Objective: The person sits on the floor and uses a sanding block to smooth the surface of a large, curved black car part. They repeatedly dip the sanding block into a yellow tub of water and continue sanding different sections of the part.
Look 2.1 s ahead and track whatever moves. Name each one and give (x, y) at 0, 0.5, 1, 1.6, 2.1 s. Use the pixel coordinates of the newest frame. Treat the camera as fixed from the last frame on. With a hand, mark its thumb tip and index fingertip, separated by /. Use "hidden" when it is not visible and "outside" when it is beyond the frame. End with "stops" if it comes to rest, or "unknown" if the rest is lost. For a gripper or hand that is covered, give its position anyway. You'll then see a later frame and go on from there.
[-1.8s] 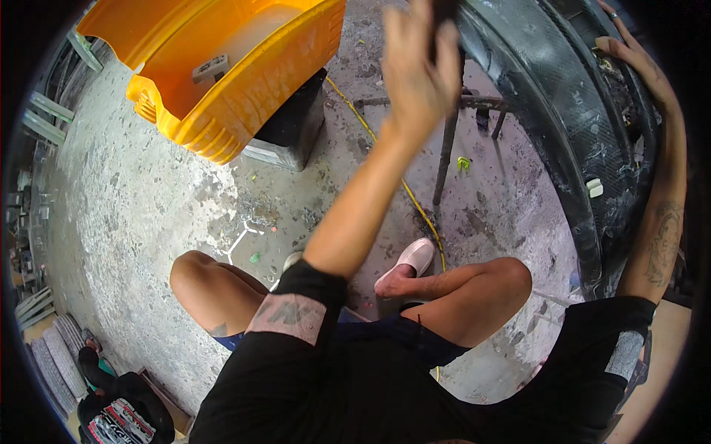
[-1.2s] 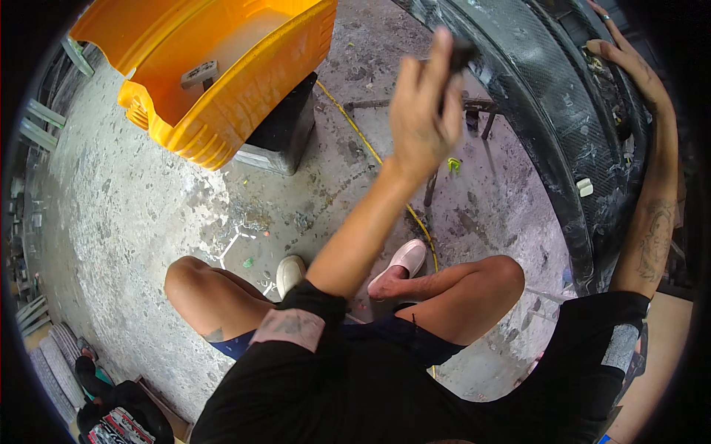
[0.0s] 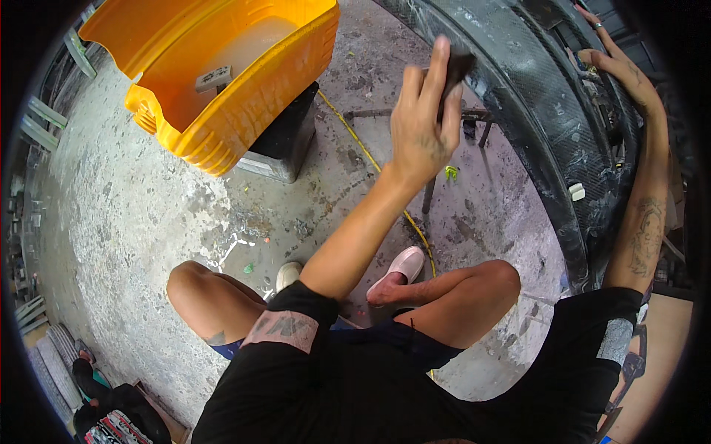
black sandpaper sheet: (459, 67) (450, 47) (432, 32) (409, 16) (267, 16)
left hand: (451, 67)/(437, 20) (449, 57)/(429, 11) outside outside (270, 21)/(263, 11)
right hand: (591, 53)/(579, 16) (590, 50)/(579, 10) (586, 45)/(573, 10) (589, 52)/(579, 15) (572, 43)/(560, 22)

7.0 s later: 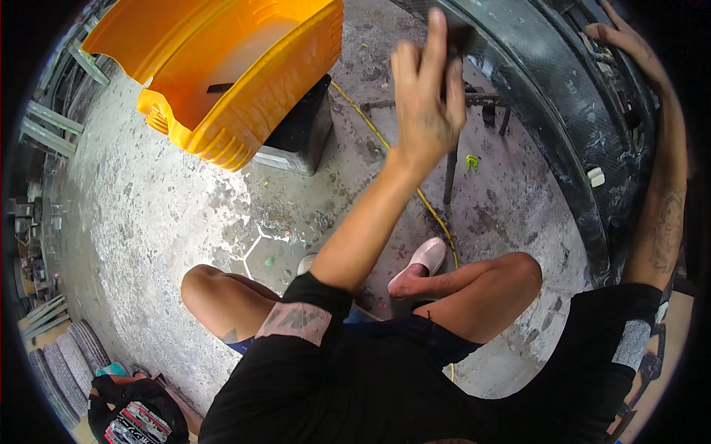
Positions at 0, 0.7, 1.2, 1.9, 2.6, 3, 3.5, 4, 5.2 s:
black sandpaper sheet: (459, 39) (446, 12) (469, 39) (372, 221) (375, 220) (374, 206) (382, 206) (391, 204) (352, 199)
dark brown sanding block: hidden hidden hidden (366, 222) (362, 229) (355, 209) (360, 205) (343, 198) outside
left hand: (443, 37)/outside (443, 24)/outside (450, 36)/outside (368, 215)/(358, 194) (350, 243)/(366, 213) (341, 229)/(354, 200) (355, 231)/(355, 192) (343, 210)/(332, 180) outside

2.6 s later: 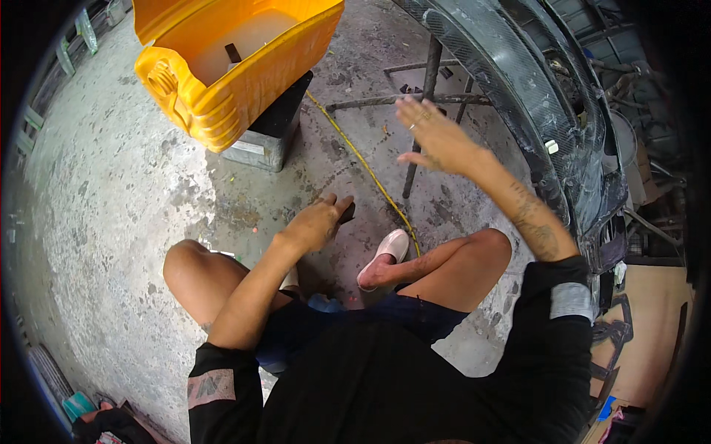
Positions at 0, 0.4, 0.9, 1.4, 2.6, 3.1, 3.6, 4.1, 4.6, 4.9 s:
black sandpaper sheet: (347, 212) (344, 200) (352, 199) (360, 199) (324, 193) (348, 182) (355, 179) (334, 175) (324, 189) (310, 222)
dark brown sanding block: (347, 212) (338, 194) (343, 190) (331, 180) outside hidden hidden hidden hidden hidden
black and yellow sanding block: hidden hidden hidden hidden hidden hidden hidden (342, 162) (318, 174) (290, 187)
left hand: (335, 226)/(350, 196) (324, 214)/(336, 186) (338, 215)/(339, 177) (332, 191)/(320, 164) outside outside unknown
right hand: (403, 152)/(402, 109) (341, 193)/(338, 190) (348, 203)/(345, 192) (362, 195)/(364, 177) (371, 181)/(363, 164) (377, 177)/(371, 157) (383, 171)/(380, 151) (366, 173)/(367, 148) (364, 179)/(369, 154) (371, 178)/(374, 162)

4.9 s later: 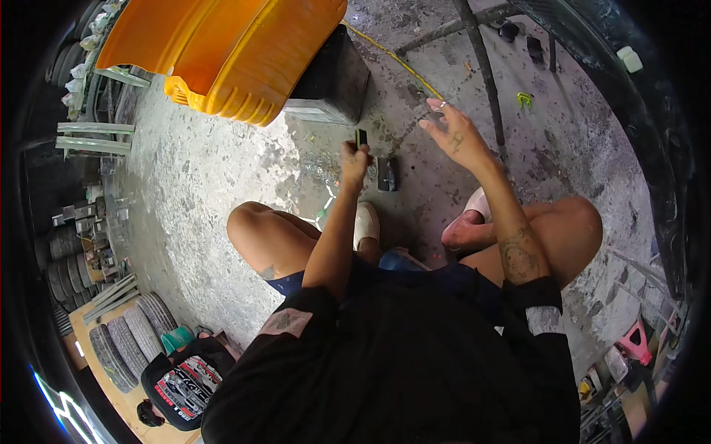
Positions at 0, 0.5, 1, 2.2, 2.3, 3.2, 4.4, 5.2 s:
black sandpaper sheet: (387, 173) (387, 187) (392, 162) (368, 138) (367, 138) (392, 91) (374, 134) (396, 150)
black and yellow sanding block: (361, 139) (355, 144) (347, 152) (371, 168) (371, 169) (358, 135) (376, 169) (382, 162)
left hand: (367, 145)/(358, 139) (385, 183)/(376, 160) (379, 158)/(367, 159) (353, 130)/(381, 119) (352, 132)/(381, 120) (367, 126)/(368, 120) (359, 121)/(383, 125) (391, 144)/(394, 139)
right hand: (423, 125)/(431, 105) (421, 132)/(427, 115) (404, 154)/(404, 141) (400, 136)/(398, 121) (400, 138)/(398, 121) (430, 103)/(422, 86) (402, 133)/(395, 117) (404, 121)/(411, 94)

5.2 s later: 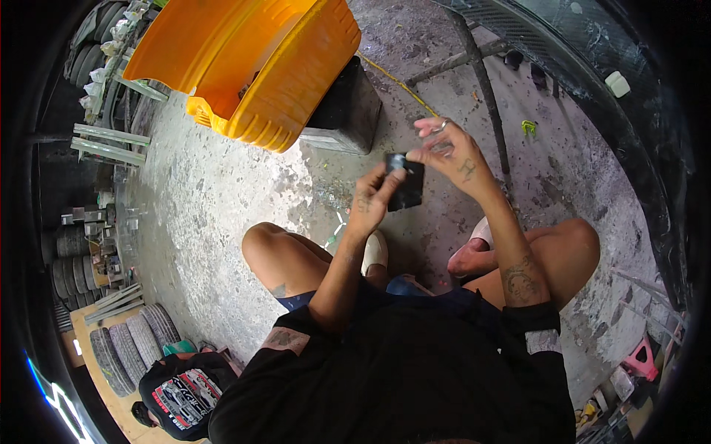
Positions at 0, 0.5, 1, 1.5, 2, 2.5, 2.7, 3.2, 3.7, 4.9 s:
black sandpaper sheet: (405, 180) (406, 176) (408, 182) (410, 174) (400, 147) (304, 108) (264, 11) hidden hidden (392, 169)
black and yellow sanding block: (393, 191) (379, 192) (384, 199) (390, 186) (397, 157) (304, 108) (264, 11) hidden hidden (392, 169)
left hand: (401, 175)/(405, 170) (374, 160)/(395, 155) (372, 161)/(398, 164) (376, 159)/(399, 163) (399, 157)/(391, 129) (337, 102)/(316, 99) (277, 14)/(261, 16) (309, 40)/(309, 32) outside (400, 174)/(396, 162)
right hand: (414, 154)/(420, 128) (410, 167)/(407, 153) (410, 168)/(404, 152) (422, 152)/(428, 144) (412, 158)/(414, 149) (423, 147)/(425, 134) (421, 156)/(426, 144) (419, 161)/(427, 149) (409, 69)/(402, 59) (402, 27)/(372, 16)

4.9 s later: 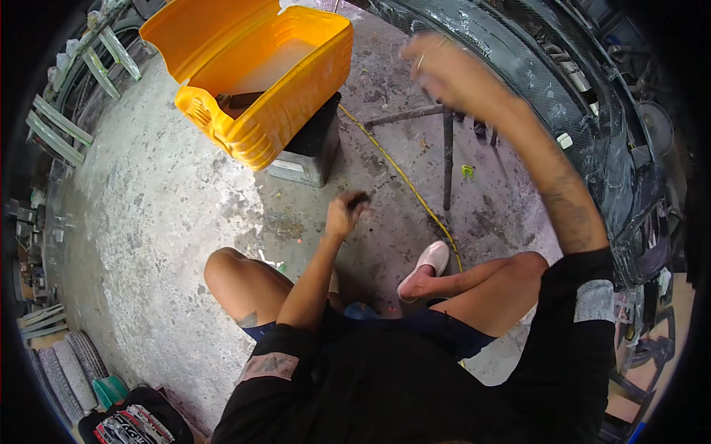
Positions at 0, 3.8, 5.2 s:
black sandpaper sheet: (358, 200) (439, 63) (416, 38)
black and yellow sanding block: (358, 200) (441, 63) (416, 36)
left hand: (366, 205)/(362, 193) (440, 63)/(434, 43) (430, 47)/(417, 31)

